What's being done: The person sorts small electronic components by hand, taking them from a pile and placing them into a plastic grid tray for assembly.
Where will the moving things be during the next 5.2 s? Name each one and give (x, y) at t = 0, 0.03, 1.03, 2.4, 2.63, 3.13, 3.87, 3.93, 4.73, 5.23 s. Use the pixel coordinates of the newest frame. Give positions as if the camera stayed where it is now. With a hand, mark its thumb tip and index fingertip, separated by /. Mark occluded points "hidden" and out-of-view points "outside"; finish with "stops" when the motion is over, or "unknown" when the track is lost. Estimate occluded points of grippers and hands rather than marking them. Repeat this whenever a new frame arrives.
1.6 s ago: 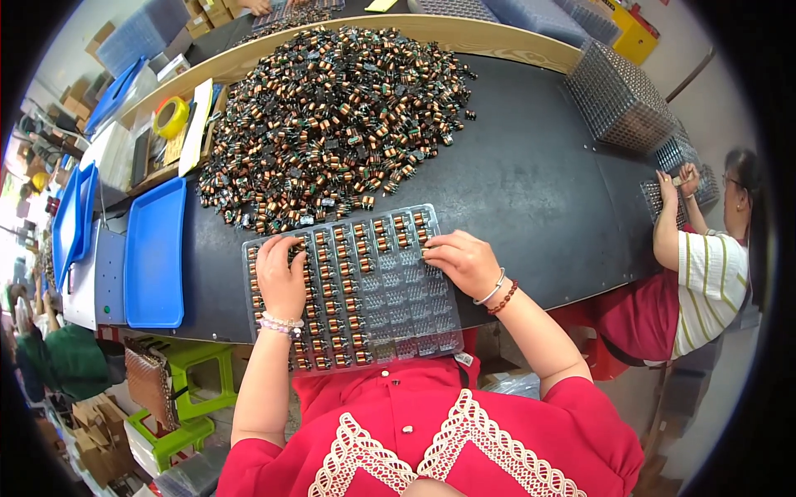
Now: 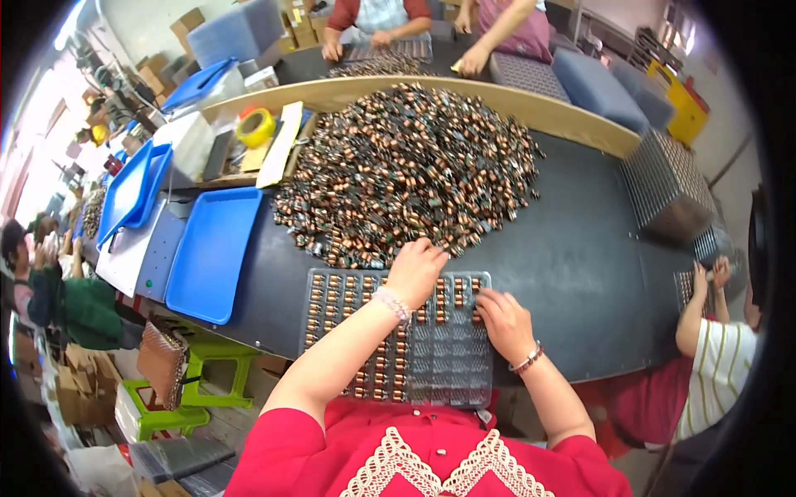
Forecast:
copper coil component: hidden hidden (428, 266) (451, 311) (451, 310) hidden hidden hidden hidden hidden
copper coil component: hidden hidden hidden hidden hidden (450, 248) (466, 292) (467, 293) (476, 297) (474, 325)
left hand: (434, 267)/(442, 257) (435, 266)/(440, 258) (432, 276)/(434, 260) (452, 312)/(450, 307) (447, 305)/(446, 302) (434, 237)/(435, 225) (415, 336)/(416, 329) (414, 336)/(415, 330) (395, 269)/(400, 252) (397, 263)/(398, 254)
right hand: (480, 310)/(480, 300) (481, 311)/(480, 302) (477, 301)/(478, 292) (482, 310)/(479, 282) (479, 306)/(476, 282) (450, 255)/(456, 244) (467, 294)/(473, 289) (466, 294)/(473, 290) (481, 305)/(481, 297) (476, 334)/(477, 326)

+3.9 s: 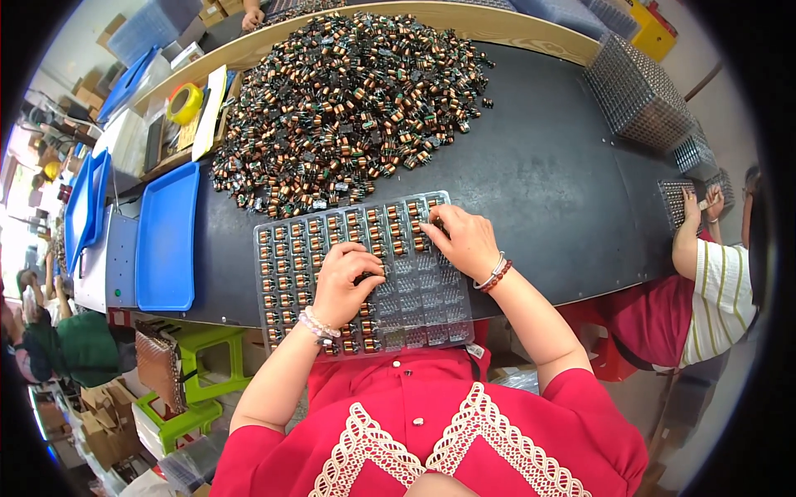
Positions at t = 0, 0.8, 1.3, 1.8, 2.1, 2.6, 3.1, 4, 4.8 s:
copper coil component: (428, 222) (439, 226) (442, 256) (443, 255) (445, 260) (445, 260) (445, 260) (445, 260) hidden
copper coil component: hidden hidden hidden hidden (422, 155) (426, 232) (422, 254) stops
copper coil component: hidden hidden hidden hidden hidden hidden (370, 209) (369, 230) hidden
copper coil component: hidden hidden hidden hidden hidden hidden hidden (455, 148) (436, 231)
left hand: (379, 279)/(378, 272) (346, 211)/(347, 191) (347, 204)/(346, 194) (344, 203)/(347, 194) (370, 192)/(370, 181) (368, 194)/(380, 180) (371, 216)/(369, 207) (368, 236)/(365, 227) (372, 232)/(376, 221)
right hand: (428, 224)/(435, 218) (446, 233)/(445, 225) (447, 267)/(446, 257) (451, 271)/(450, 263) (421, 170)/(429, 160) (435, 243)/(432, 236) (435, 273)/(425, 263) (447, 154)/(451, 139) (436, 234)/(429, 219)

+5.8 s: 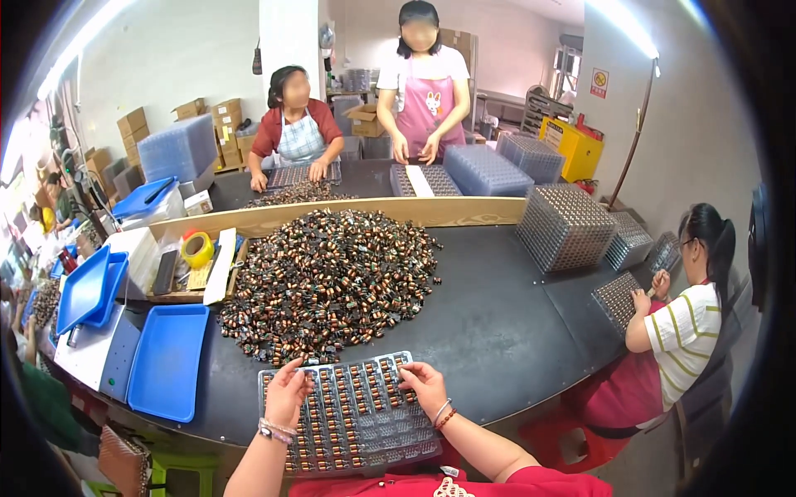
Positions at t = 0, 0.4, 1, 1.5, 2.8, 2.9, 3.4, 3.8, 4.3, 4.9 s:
copper coil component: (400, 369) (406, 363) (408, 367) (393, 382) (406, 396) (410, 404) stops
copper coil component: hidden hidden hidden (368, 402) (380, 413) stops
copper coil component: hidden hidden hidden hidden (333, 346) (335, 344) (340, 344) (348, 369) (392, 409) (396, 411)
copper coil component: hidden hidden hidden hidden hidden hidden hidden (411, 315) (416, 379) (424, 374)
left hand: (300, 372)/(301, 362) (267, 413)/(262, 406) (259, 411)/(256, 402) (365, 409)/(364, 402) (327, 356)/(336, 352) (326, 354)/(335, 351) (333, 350)/(341, 341) (348, 377)/(345, 367) (387, 420)/(387, 415) (380, 393)/(380, 386)
right hand: (402, 373)/(401, 367) (410, 363)/(408, 360) (410, 368)/(408, 366) (400, 388)/(395, 380) (411, 404)/(410, 394) (415, 412)/(413, 403) (420, 415)/(419, 410) (412, 321)/(411, 309) (419, 378)/(417, 372) (425, 374)/(422, 368)

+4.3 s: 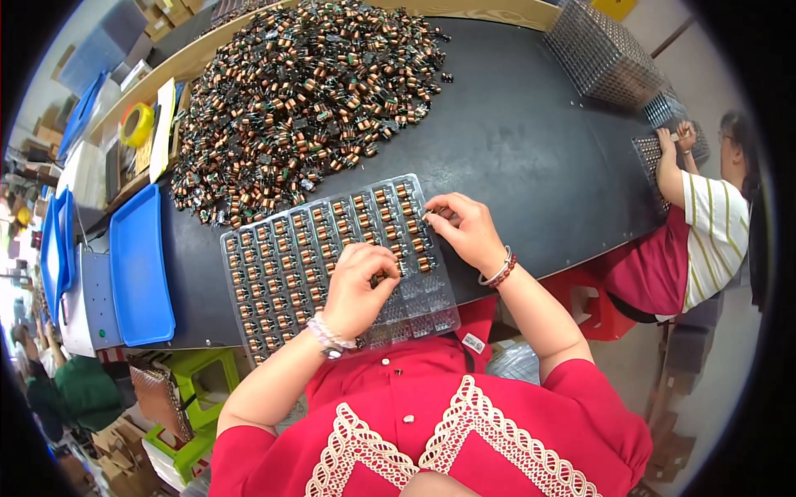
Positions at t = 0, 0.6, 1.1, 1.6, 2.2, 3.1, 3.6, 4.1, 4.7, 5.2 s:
copper coil component: (428, 216) (438, 209) (439, 212) (416, 247) (413, 248) (410, 256) (429, 281) stops
copper coil component: hidden hidden (335, 166) (358, 273) (361, 279) (359, 282) (359, 282) (359, 282) (359, 282) hidden
copper coil component: hidden hidden hidden hidden hidden (268, 159) (298, 170) (319, 203) (323, 238) (365, 298)
copper coil component: hidden hidden hidden hidden hidden hidden hidden hidden (411, 145) (432, 220)
left hand: (392, 280)/(392, 275) (379, 242)/(379, 231) (334, 175)/(335, 169) (357, 281)/(351, 269) (363, 282)/(360, 277) (276, 175)/(269, 159) (289, 174)/(295, 163) (314, 209)/(316, 197) (321, 247)/(316, 227) (362, 303)/(357, 294)
right hand: (431, 215)/(428, 206) (439, 209)/(434, 200) (440, 219)/(442, 209) (418, 256)/(418, 240) (415, 255)/(416, 242) (419, 264)/(414, 253) (438, 290)/(434, 279) (435, 266)/(433, 252) (412, 152)/(415, 138) (428, 229)/(432, 216)

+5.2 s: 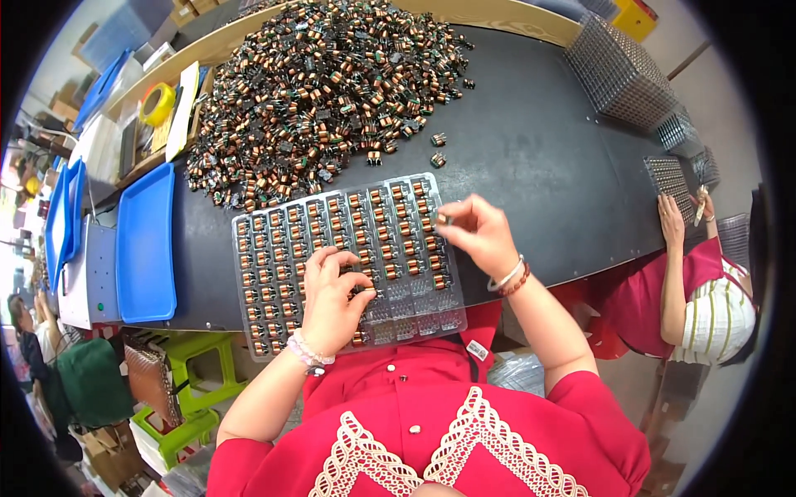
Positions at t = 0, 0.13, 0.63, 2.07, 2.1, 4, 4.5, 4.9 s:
copper coil component: (444, 219) (431, 243) (417, 249) (430, 238) (431, 238) hidden hidden hidden
copper coil component: (438, 160) (438, 160) (438, 160) (438, 160) (438, 160) (406, 144) (370, 303) hidden
copper coil component: (439, 139) (439, 139) (439, 139) (439, 139) (439, 139) (439, 139) (450, 176) (456, 165)
left hand: (368, 296)/(364, 286) (370, 296)/(367, 290) (338, 240)/(337, 233) (389, 299)/(401, 288) (390, 299)/(401, 289) (402, 145)/(402, 143) (365, 305)/(362, 298) (373, 307)/(370, 304)
right hand: (440, 227)/(445, 215) (431, 253)/(436, 242) (422, 257)/(425, 245) (433, 244)/(433, 238) (435, 243)/(435, 236) (443, 203)/(439, 185) (456, 176)/(456, 174) (478, 167)/(483, 157)

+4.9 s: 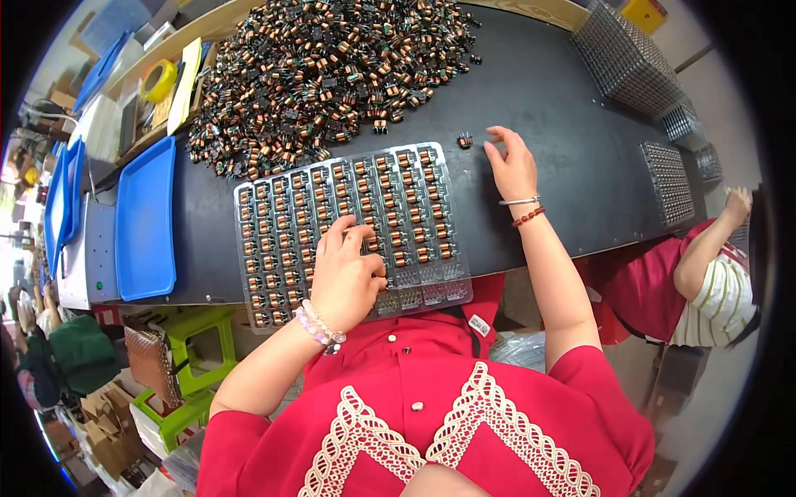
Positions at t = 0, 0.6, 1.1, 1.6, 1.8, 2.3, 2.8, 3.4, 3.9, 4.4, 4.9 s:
copper coil component: (464, 140) (469, 147) (419, 207) (415, 205) (416, 206) (426, 273) stops
copper coil component: hidden hidden (310, 142) (355, 195) (372, 215) (395, 266) (405, 281) stops
copper coil component: hidden hidden hidden hidden hidden hidden hidden hidden (344, 136) (349, 160) (366, 183)
copper coil component: hidden hidden hidden hidden hidden hidden hidden hidden (378, 120) (448, 269) (448, 270)
left hand: (378, 280)/(376, 277) (297, 146)/(285, 129) (309, 150)/(309, 133) (344, 198)/(354, 191) (364, 218)/(367, 207) (389, 270)/(388, 258) (399, 280)/(395, 276) (352, 202)/(356, 196) (327, 157)/(338, 149) (344, 164)/(347, 147) (360, 190)/(360, 175)
right hand: (486, 143)/(491, 134) (471, 149)/(472, 139) (424, 211)/(424, 203) (424, 214)/(421, 204) (425, 217)/(420, 206) (433, 285)/(428, 272) (438, 280)/(431, 263) (439, 234)/(424, 222) (380, 131)/(387, 125) (453, 281)/(452, 272) (461, 289)/(456, 278)

